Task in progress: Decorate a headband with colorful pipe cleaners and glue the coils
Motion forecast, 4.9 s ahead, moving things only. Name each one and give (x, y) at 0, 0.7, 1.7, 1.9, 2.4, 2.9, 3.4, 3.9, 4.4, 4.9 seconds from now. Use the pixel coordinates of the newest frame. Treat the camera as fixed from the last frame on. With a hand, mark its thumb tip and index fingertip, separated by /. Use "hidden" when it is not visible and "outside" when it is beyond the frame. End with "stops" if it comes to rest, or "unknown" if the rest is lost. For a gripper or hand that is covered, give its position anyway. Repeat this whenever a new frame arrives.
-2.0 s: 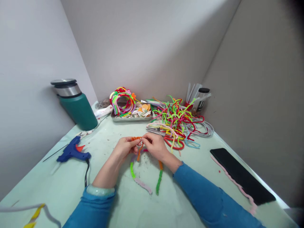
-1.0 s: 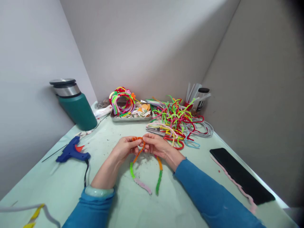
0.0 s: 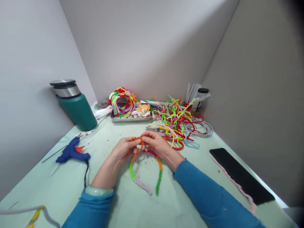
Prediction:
left hand: (142, 141)/(143, 143) (145, 144)/(146, 148) (140, 137)/(142, 140) (140, 136)/(142, 140) (141, 138)/(143, 139) (137, 135)/(138, 136) (140, 137)/(138, 139) (142, 140)/(141, 144) (143, 143)/(143, 147) (142, 142)/(142, 145)
right hand: (143, 139)/(142, 138) (143, 141)/(143, 139) (141, 139)/(140, 142) (141, 139)/(141, 141) (140, 143)/(139, 143) (141, 141)/(140, 138) (142, 142)/(140, 143) (143, 138)/(143, 140) (143, 140)/(142, 141) (145, 136)/(142, 137)

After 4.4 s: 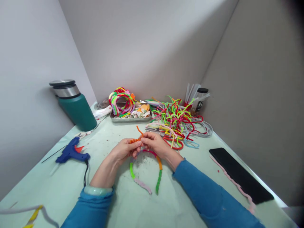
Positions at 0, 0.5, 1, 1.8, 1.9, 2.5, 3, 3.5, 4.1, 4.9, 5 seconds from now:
orange pipe cleaner coil: (138, 139) (138, 139) (136, 139) (135, 137) (135, 137) (133, 137) (132, 137) (133, 136) (135, 138) (137, 140) (138, 140)
left hand: (143, 143)/(142, 147) (142, 141)/(141, 145) (142, 142)/(141, 145) (140, 138)/(139, 141) (140, 138)/(139, 141) (139, 138)/(138, 143) (138, 137)/(137, 141) (138, 137)/(137, 142) (140, 139)/(137, 146) (142, 142)/(142, 145) (141, 141)/(142, 145)
right hand: (142, 140)/(142, 141) (145, 136)/(142, 137) (145, 139)/(141, 140) (144, 137)/(142, 137) (144, 138)/(141, 138) (140, 144)/(137, 140) (140, 142)/(135, 137) (142, 142)/(137, 139) (142, 139)/(141, 139) (143, 139)/(144, 140) (144, 139)/(144, 140)

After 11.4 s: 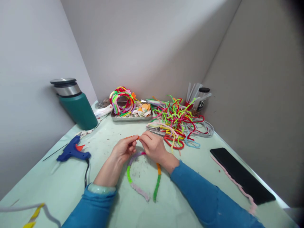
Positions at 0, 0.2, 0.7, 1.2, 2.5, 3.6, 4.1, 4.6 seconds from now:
orange pipe cleaner coil: (135, 137) (133, 137) (138, 137) (140, 133) (139, 136) (138, 141) (139, 140) (142, 137)
left hand: (140, 137)/(136, 140) (140, 138)/(136, 143) (139, 133)/(141, 140) (137, 134)/(138, 133) (139, 136)/(139, 137) (141, 143)/(141, 149) (142, 140)/(141, 143) (144, 150)/(139, 148)
right hand: (142, 141)/(141, 143) (142, 141)/(140, 143) (144, 135)/(141, 136) (147, 132)/(148, 134) (143, 138)/(141, 138) (142, 140)/(140, 142) (143, 138)/(142, 140) (146, 137)/(147, 140)

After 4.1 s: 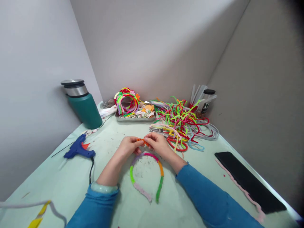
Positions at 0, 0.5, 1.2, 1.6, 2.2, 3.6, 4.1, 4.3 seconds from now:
orange pipe cleaner coil: (142, 141) (145, 138) (146, 136) (141, 126) (141, 123) (141, 126) stops
multicolored fuzzy headband: (147, 154) (147, 154) (148, 138) (144, 128) stops
left hand: (146, 141)/(144, 144) (147, 151)/(142, 148) (144, 138)/(144, 133) (137, 131)/(136, 120) (135, 130)/(137, 125) (135, 132)/(135, 129) (133, 131)/(132, 126) (132, 131)/(133, 124)
right hand: (146, 138)/(145, 140) (149, 138)/(150, 141) (150, 133)/(153, 138) (146, 122)/(149, 126) (150, 122)/(145, 118) (147, 121)/(149, 125) (146, 124)/(148, 127) (146, 123)/(149, 127)

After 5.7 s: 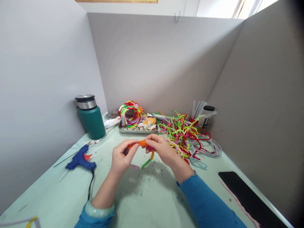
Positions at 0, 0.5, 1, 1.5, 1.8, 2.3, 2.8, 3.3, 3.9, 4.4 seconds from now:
orange pipe cleaner coil: (141, 144) (136, 144) (136, 144) (143, 146) (137, 147) (140, 151) (140, 149) (139, 150) (142, 149) (141, 149)
multicolored fuzzy headband: (145, 145) (142, 144) (142, 145) (142, 156) stops
left hand: (137, 146)/(139, 143) (138, 146)/(139, 141) (139, 145)/(139, 143) (141, 144)/(141, 151) (143, 148)/(142, 149) (143, 151)/(143, 153) (144, 149)/(143, 152) (144, 151)/(142, 155) (144, 150)/(143, 154) (141, 148)/(140, 153)
right hand: (145, 141)/(146, 143) (144, 141)/(144, 143) (145, 142)/(145, 145) (146, 144)/(146, 148) (144, 146)/(144, 149) (144, 149)/(146, 153) (144, 146)/(146, 151) (144, 149)/(145, 152) stops

